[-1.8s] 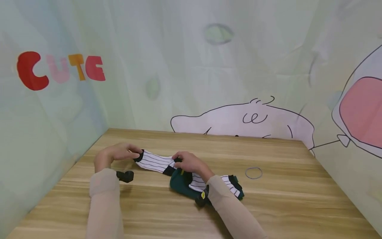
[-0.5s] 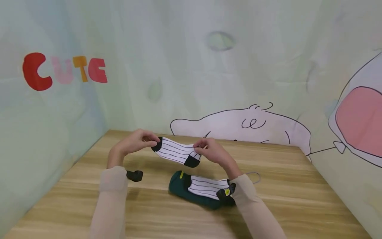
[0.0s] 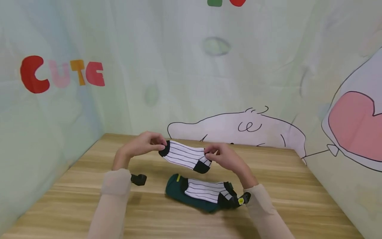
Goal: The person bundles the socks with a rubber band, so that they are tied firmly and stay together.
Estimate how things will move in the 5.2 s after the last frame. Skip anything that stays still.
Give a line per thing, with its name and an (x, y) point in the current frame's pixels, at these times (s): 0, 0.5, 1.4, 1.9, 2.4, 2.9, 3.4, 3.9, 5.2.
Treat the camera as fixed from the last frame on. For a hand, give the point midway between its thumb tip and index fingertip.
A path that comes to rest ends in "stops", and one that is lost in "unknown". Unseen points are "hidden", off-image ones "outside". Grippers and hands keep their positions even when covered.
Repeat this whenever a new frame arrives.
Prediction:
white striped sock with black toe and heel: (186, 156) (197, 155) (205, 172) (207, 183) (208, 186) stops
left hand: (159, 146) (168, 148) (175, 160) (178, 170) (179, 174) (178, 175) (178, 178) (178, 178) (174, 176)
right hand: (198, 154) (210, 150) (220, 168) (222, 178) (222, 181) (221, 182) (221, 183) (221, 185) (217, 181)

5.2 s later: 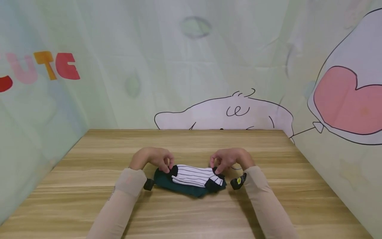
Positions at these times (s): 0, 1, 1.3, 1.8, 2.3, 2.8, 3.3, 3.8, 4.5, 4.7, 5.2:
white striped sock with black toe and heel: (195, 177) (192, 175) (185, 173) (183, 173) (183, 174) (183, 174) (183, 175) (183, 176) stops
stack of green and striped socks: (190, 187) (188, 186) (181, 184) (179, 184) stops
left hand: (162, 169) (160, 169) (154, 166) (154, 165) (166, 162) (178, 162) (184, 167) (190, 167) (192, 170) stops
right hand: (207, 170) (204, 168) (198, 166) (199, 163) (207, 158) (215, 154) (220, 155) (223, 157) (227, 162) stops

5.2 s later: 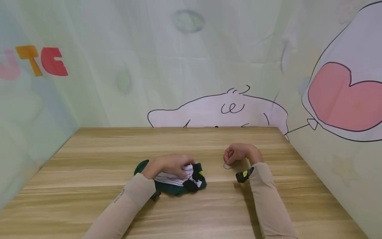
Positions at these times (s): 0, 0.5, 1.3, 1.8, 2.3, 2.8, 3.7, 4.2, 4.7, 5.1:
white striped sock with black toe and heel: (175, 177) (172, 175) (169, 163) (169, 154) (175, 150) stops
stack of green and striped socks: (173, 186) (171, 186) (171, 174) (172, 163) (178, 157) (178, 156) (175, 156) (176, 154) (178, 157) (177, 158)
thin blue rubber band: (230, 163) (224, 157) (211, 144) (214, 138) (211, 135) (210, 128) (206, 126) (202, 128) (199, 132) (198, 132)
left hand: (185, 171) (183, 166) (177, 149) (174, 137) (177, 130) (177, 125) (174, 123) (172, 120) (177, 122) (176, 121)
right hand: (221, 162) (216, 154) (205, 137) (203, 134) (202, 124) (201, 123) (196, 125) (191, 126) (185, 128) (185, 128)

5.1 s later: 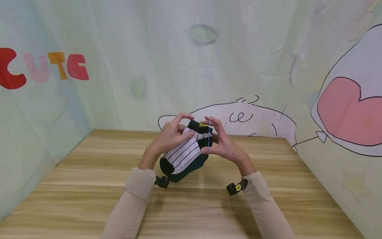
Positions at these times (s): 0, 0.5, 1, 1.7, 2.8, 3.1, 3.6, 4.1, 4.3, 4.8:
white striped sock with black toe and heel: (183, 153) (185, 156) (186, 162) (187, 158) (192, 148) (191, 147) (191, 149) (192, 145) (189, 144) (183, 139)
stack of green and striped socks: (187, 161) (189, 163) (189, 170) (191, 167) (194, 158) (194, 157) (193, 157) (194, 153) (192, 152) (186, 147)
thin blue rubber band: (209, 137) (204, 140) (199, 145) (198, 143) (201, 138) (200, 137) (200, 137) (201, 135) (198, 133) (195, 132)
left hand: (187, 126) (192, 129) (196, 136) (194, 131) (187, 134) (188, 136) (193, 129) (194, 127) (192, 126) (184, 121)
right hand: (196, 133) (191, 137) (188, 145) (189, 142) (200, 128) (201, 128) (198, 129) (201, 127) stops

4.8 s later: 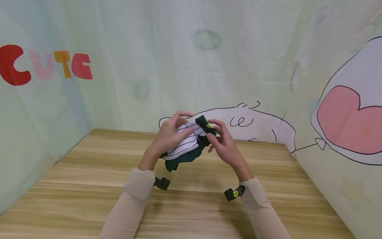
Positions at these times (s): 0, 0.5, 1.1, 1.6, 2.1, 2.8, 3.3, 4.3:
white striped sock with black toe and heel: (184, 141) (180, 135) (178, 132) (174, 128) (173, 125) (177, 130) (182, 134) (182, 143)
stack of green and striped socks: (187, 149) (183, 142) (180, 140) (177, 136) (177, 134) (181, 138) (185, 141) (185, 152)
thin blue rubber band: (196, 134) (193, 132) (194, 133) (195, 138) (199, 129) (202, 129) (211, 128) (210, 131)
left hand: (185, 123) (178, 116) (175, 114) (167, 110) (164, 107) (169, 107) (173, 109) (182, 116)
right hand: (202, 128) (203, 129) (196, 146) (196, 156) (209, 138) (206, 125) (219, 121) (199, 124)

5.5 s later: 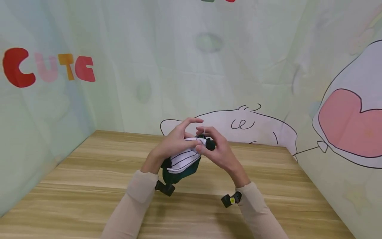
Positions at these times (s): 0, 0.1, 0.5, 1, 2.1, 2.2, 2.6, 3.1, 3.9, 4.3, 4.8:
white striped sock with black toe and heel: (184, 157) (184, 156) (184, 155) (186, 154) (190, 150) (189, 151) (190, 153) (186, 152) (182, 150) (183, 151) (186, 150)
thin blue rubber band: (204, 137) (202, 139) (200, 143) (200, 146) (205, 147) (205, 147) (206, 148) (202, 148) (198, 146) (199, 146) (201, 143)
left hand: (195, 131) (195, 132) (196, 133) (193, 133) (190, 135) (190, 136) (194, 140) (191, 133) (187, 130) (187, 132) (190, 131)
right hand: (189, 137) (188, 139) (188, 142) (192, 141) (200, 135) (199, 136) (199, 136) (196, 141) (199, 140) stops

